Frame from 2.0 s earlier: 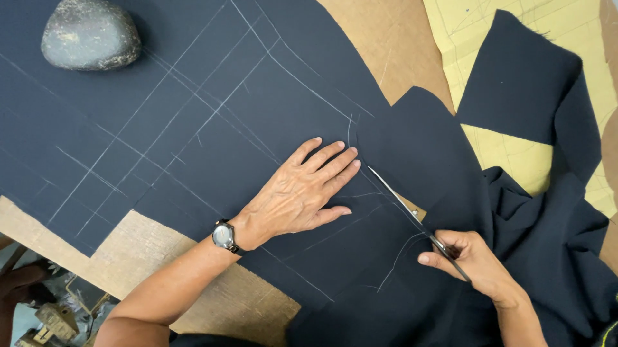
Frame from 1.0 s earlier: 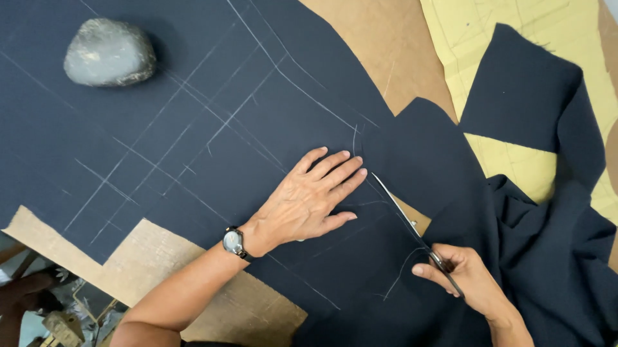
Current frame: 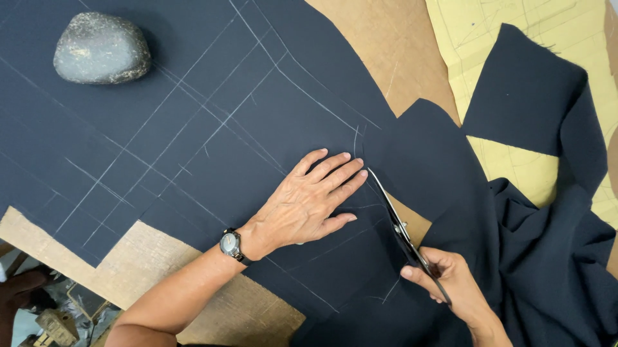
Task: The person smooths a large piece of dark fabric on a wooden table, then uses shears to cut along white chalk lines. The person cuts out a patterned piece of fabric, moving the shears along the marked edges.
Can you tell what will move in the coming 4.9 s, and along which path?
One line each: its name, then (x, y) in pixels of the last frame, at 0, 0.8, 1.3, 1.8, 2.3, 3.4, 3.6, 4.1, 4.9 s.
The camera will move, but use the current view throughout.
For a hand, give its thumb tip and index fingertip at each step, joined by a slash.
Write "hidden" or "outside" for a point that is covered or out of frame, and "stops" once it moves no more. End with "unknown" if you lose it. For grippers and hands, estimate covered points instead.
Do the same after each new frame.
metal tailor's shears: (403, 234) (392, 230) (389, 230) (385, 226) (383, 225) (379, 222) (380, 222) (375, 220) (363, 219)
left hand: (356, 216)/(366, 173) (356, 215)/(366, 172) (356, 214)/(366, 172) (356, 213)/(366, 170) (354, 188)/(359, 163) (343, 160)/(352, 143) stops
right hand: (401, 267)/(433, 280) (387, 267)/(421, 280) (384, 264)/(407, 282) (374, 262)/(398, 279) (373, 261)/(398, 277) (367, 258)/(395, 276) (365, 259)/(392, 277) (363, 254)/(390, 275) (345, 253)/(364, 275)

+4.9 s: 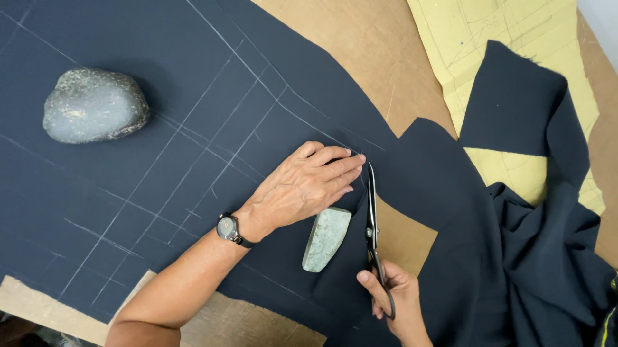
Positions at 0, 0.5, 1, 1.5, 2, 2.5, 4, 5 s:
metal tailor's shears: (373, 236) (372, 235) (372, 234) (371, 234) (370, 234) (371, 235) (371, 235) (384, 297)
right hand: (359, 272)/(381, 293) (359, 269)/(376, 292) (358, 269)/(374, 291) (357, 270)/(375, 292) (357, 269)/(373, 291) (356, 269)/(375, 292) (356, 272)/(375, 292) (375, 329)/outside

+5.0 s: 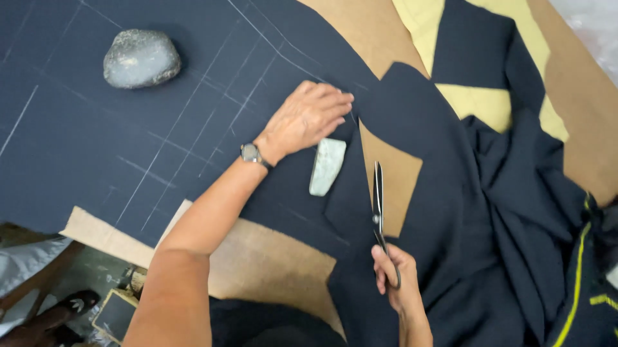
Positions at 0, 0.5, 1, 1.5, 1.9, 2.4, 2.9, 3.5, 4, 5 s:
metal tailor's shears: (379, 222) (370, 215) (367, 205) (364, 205) (363, 200) (353, 187) (338, 155) (334, 147) (333, 148) (340, 140)
pale green flat stone weight: (327, 166) (327, 166) (329, 172) (298, 164) (286, 161) stops
left hand: (344, 117)/(350, 104) (344, 106)/(349, 105) (317, 206)/(347, 151) (294, 193)/(316, 137) (318, 152)/(329, 111) (350, 93)/(358, 91) (349, 89)/(355, 87) (345, 87)/(354, 85) (345, 89)/(355, 84) (344, 89)/(359, 82)
right hand: (373, 247)/(378, 268) (373, 233)/(368, 258) (368, 223)/(358, 244) (359, 228)/(355, 250) (358, 226)/(360, 249) (360, 208)/(355, 233) (322, 174)/(314, 199) (312, 162)/(302, 186) (310, 165)/(305, 189) (319, 156)/(312, 181)

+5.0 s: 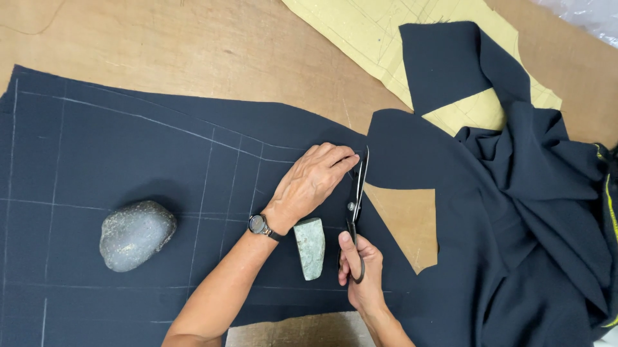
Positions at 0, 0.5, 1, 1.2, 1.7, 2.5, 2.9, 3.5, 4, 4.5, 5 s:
metal tailor's shears: (355, 209) (359, 201) (358, 198) (361, 195) (372, 194) (530, 249) (527, 264) (474, 209) (423, 189) (422, 165) (418, 160)
large crumpled dark fabric: (495, 206) (495, 206) (495, 206) (495, 206) (495, 206) (566, 251) (522, 109) stops
left hand: (343, 167)/(356, 157) (342, 167)/(356, 157) (343, 168)/(356, 157) (343, 167)/(356, 157) (352, 169)/(354, 165) (350, 211)/(362, 193) (348, 237)/(358, 219) (370, 219)/(381, 206) (347, 195)/(344, 176) (339, 204)/(350, 176) (347, 198)/(360, 173)
right hand: (342, 235)/(345, 261) (351, 225)/(350, 255) (345, 222)/(353, 252) (355, 218)/(353, 248) (386, 216)/(376, 242) (509, 252)/(528, 276) (526, 281)/(533, 294) (503, 229)/(497, 242) (463, 178)/(462, 208) (455, 184)/(472, 172) (447, 180)/(472, 155)

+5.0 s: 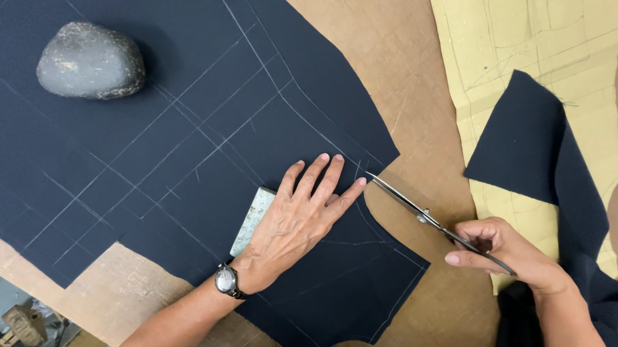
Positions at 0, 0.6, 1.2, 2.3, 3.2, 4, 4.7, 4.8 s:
metal tailor's shears: (428, 219) (427, 220) (426, 222) (427, 222) (426, 223) (440, 239) (437, 234) (439, 233)
left hand: (331, 197)/(365, 176) (338, 200)/(365, 177) (334, 198)/(364, 178) (337, 199)/(365, 177) (337, 199)/(365, 177) (319, 189)/(352, 164) (326, 179)/(357, 152) (326, 178)/(359, 154)
right hand: (443, 259)/(488, 252) (441, 259)/(486, 250) (438, 269)/(481, 255) (438, 266)/(479, 258) (436, 270)/(481, 255) (477, 273)/(477, 288) (494, 257)/(482, 281) (500, 249)/(481, 278)

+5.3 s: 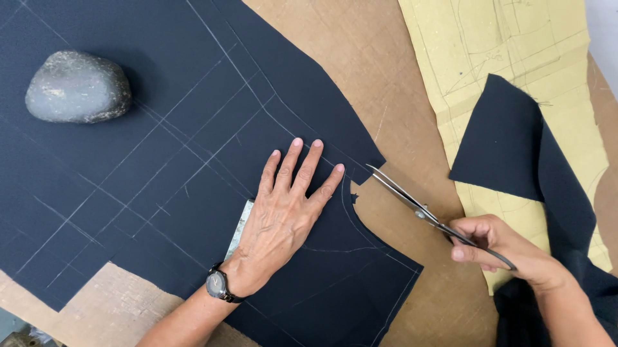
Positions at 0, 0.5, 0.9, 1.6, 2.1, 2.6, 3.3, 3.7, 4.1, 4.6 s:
metal tailor's shears: (428, 216) (424, 206) (423, 205) (422, 205) (422, 207) (414, 202) (410, 198) (407, 197) (398, 191) (394, 188)
right hand: (448, 254)/(475, 255) (437, 245)/(484, 232) (436, 245)/(482, 235) (435, 244)/(479, 234) (433, 250)/(483, 235) (425, 241)/(471, 233) (418, 237)/(465, 226) (414, 241)/(463, 226) (408, 232)/(453, 226) (401, 230)/(448, 223)

